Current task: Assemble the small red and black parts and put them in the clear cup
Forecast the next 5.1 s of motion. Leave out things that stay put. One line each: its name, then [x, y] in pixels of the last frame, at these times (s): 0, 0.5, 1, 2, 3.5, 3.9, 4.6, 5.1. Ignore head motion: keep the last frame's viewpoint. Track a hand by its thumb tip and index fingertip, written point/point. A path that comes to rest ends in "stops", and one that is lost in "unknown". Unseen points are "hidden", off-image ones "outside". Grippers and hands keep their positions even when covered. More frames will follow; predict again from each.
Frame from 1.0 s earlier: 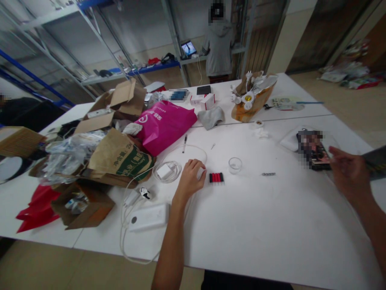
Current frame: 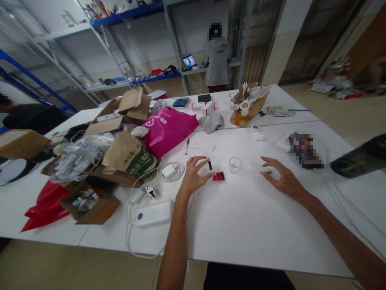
small black tube: [210, 165] [212, 161] [221, 162] [248, 181] stops
small silver metal tip: [261, 172] [261, 171] [273, 165] [252, 182] hidden [255, 186] hidden hidden
left hand: [214, 174]/[212, 161] [218, 168]/[211, 155] [227, 170]/[218, 155] [241, 185]/[249, 177] [236, 186]/[248, 180] stops
right hand: [263, 173]/[262, 168] [262, 172]/[260, 172] [282, 163]/[280, 162] [253, 182]/[251, 180] [251, 184]/[250, 184] [254, 181]/[256, 194] [253, 183]/[252, 184] [255, 180]/[257, 190]

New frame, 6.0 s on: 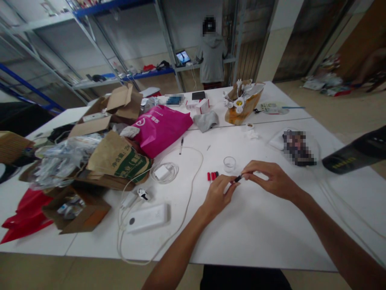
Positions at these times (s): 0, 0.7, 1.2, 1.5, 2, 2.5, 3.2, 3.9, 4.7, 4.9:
small black tube: [237, 179] [230, 159] [230, 163] stops
small red tube: [209, 176] [209, 176] [209, 176] [209, 176] [209, 176] [209, 176] [209, 176] [209, 176] [208, 175] [200, 163]
small silver metal tip: [258, 171] [258, 171] [258, 171] [258, 171] [258, 171] [258, 171] [258, 171] [258, 171] [262, 170] [269, 156]
left hand: [237, 185]/[238, 180] [208, 163]/[207, 164] [206, 162]/[204, 164] [207, 162]/[205, 164] [207, 162]/[206, 164] [208, 162]/[206, 164] [206, 161]/[204, 163] [212, 191]/[210, 170] [211, 183]/[209, 170] [204, 172]/[198, 159]
right hand: [244, 177]/[244, 177] [233, 155]/[232, 157] [232, 159]/[230, 161] [231, 160]/[230, 163] [230, 160]/[229, 163] [230, 160]/[229, 164] [245, 147]/[243, 149] [259, 174]/[257, 167] [263, 169]/[261, 166] [274, 161]/[272, 157]

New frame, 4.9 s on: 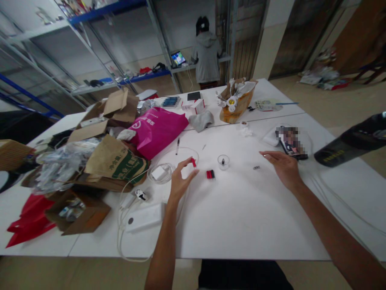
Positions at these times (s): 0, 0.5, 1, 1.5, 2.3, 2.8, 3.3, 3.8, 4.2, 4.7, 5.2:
small red tube: [194, 163] [195, 161] [226, 178] [228, 181] [230, 182] [229, 180] [228, 179] [229, 179] [227, 178] [218, 177] [222, 157]
small silver metal tip: [261, 153] [258, 160] [233, 177] hidden hidden [234, 180] [234, 179] [235, 179] [233, 177] [222, 173] hidden
left hand: [198, 170]/[192, 158] [197, 168]/[194, 157] [223, 181]/[225, 177] [225, 183]/[229, 178] [224, 184]/[229, 180] [223, 183]/[227, 178] [223, 183]/[227, 178] [224, 183]/[227, 178] [217, 183]/[225, 178] [219, 181]/[220, 176] [209, 173]/[206, 167]
right hand: [265, 157]/[263, 154] [260, 159]/[260, 156] [236, 180]/[235, 176] [235, 183]/[233, 181] [234, 181]/[234, 185] [236, 181]/[236, 184] [237, 180]/[237, 183] [237, 180]/[238, 182] [234, 177]/[235, 180] [223, 175]/[223, 176] [224, 153]/[224, 155]

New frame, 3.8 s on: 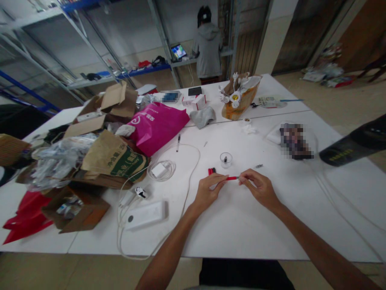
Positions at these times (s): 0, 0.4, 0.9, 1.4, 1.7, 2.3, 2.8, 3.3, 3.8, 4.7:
small red tube: [232, 178] [231, 176] [221, 176] [226, 155] [227, 156] [226, 159] stops
small silver metal tip: [238, 178] [236, 175] [226, 172] hidden hidden hidden hidden hidden hidden hidden
left hand: [226, 182]/[230, 177] [220, 182]/[229, 177] [222, 180]/[223, 174] [211, 171]/[209, 164] [205, 166]/[204, 163] [208, 168]/[207, 165] [209, 169]/[209, 166] [210, 170]/[210, 166] [211, 170]/[210, 167] [206, 169]/[207, 165]
right hand: [240, 179]/[241, 181] [238, 175]/[238, 179] [228, 173]/[227, 174] [228, 151]/[228, 153] [233, 151]/[230, 154] [233, 156]/[229, 160] [231, 159]/[227, 163] [230, 159]/[227, 163] [230, 159]/[227, 162] [255, 148]/[253, 148]

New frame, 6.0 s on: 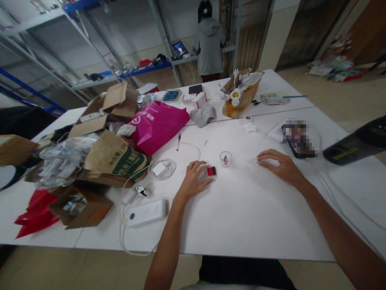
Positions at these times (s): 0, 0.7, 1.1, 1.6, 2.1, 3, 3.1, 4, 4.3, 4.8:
small red tube: [209, 172] [203, 162] [228, 178] [232, 179] [232, 180] [231, 180] [230, 178] [230, 177] [230, 178] [226, 176]
small silver metal tip: [259, 164] [255, 158] [233, 175] hidden hidden hidden [235, 178] [235, 177] [235, 177] [231, 176]
left hand: [213, 179]/[212, 167] [206, 169]/[203, 155] [226, 183]/[231, 176] [225, 184]/[232, 179] [222, 185]/[232, 180] [224, 183]/[229, 179] [223, 183]/[228, 178] [223, 183]/[228, 177] [224, 183]/[228, 177] [222, 181]/[225, 175]
right hand: [259, 162]/[258, 161] [257, 157]/[257, 156] [236, 179]/[234, 175] [235, 182]/[234, 180] [234, 180]/[235, 182] [235, 180]/[238, 187] [235, 180]/[235, 182] [237, 177]/[238, 181] [237, 179]/[238, 180] [234, 177]/[234, 177]

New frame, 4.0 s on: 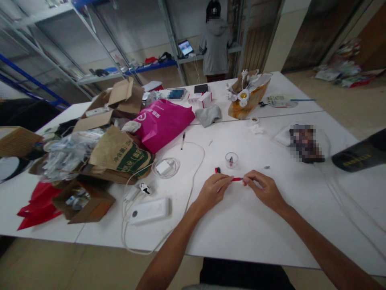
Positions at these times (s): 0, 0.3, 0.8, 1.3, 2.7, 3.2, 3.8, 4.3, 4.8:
small red tube: [237, 179] [237, 180] [234, 177] [222, 172] [230, 158] stops
small silver metal tip: [242, 179] [243, 179] [240, 177] [225, 169] hidden hidden hidden hidden hidden
left hand: [229, 184]/[235, 178] [230, 184]/[235, 179] [229, 182]/[232, 177] [224, 176]/[222, 174] [210, 166]/[209, 167] [212, 167]/[210, 168] [213, 167]/[212, 169] stops
right hand: [244, 179]/[245, 183] [244, 181]/[245, 182] [242, 179]/[241, 179] [228, 170]/[225, 172] [232, 155]/[230, 158] stops

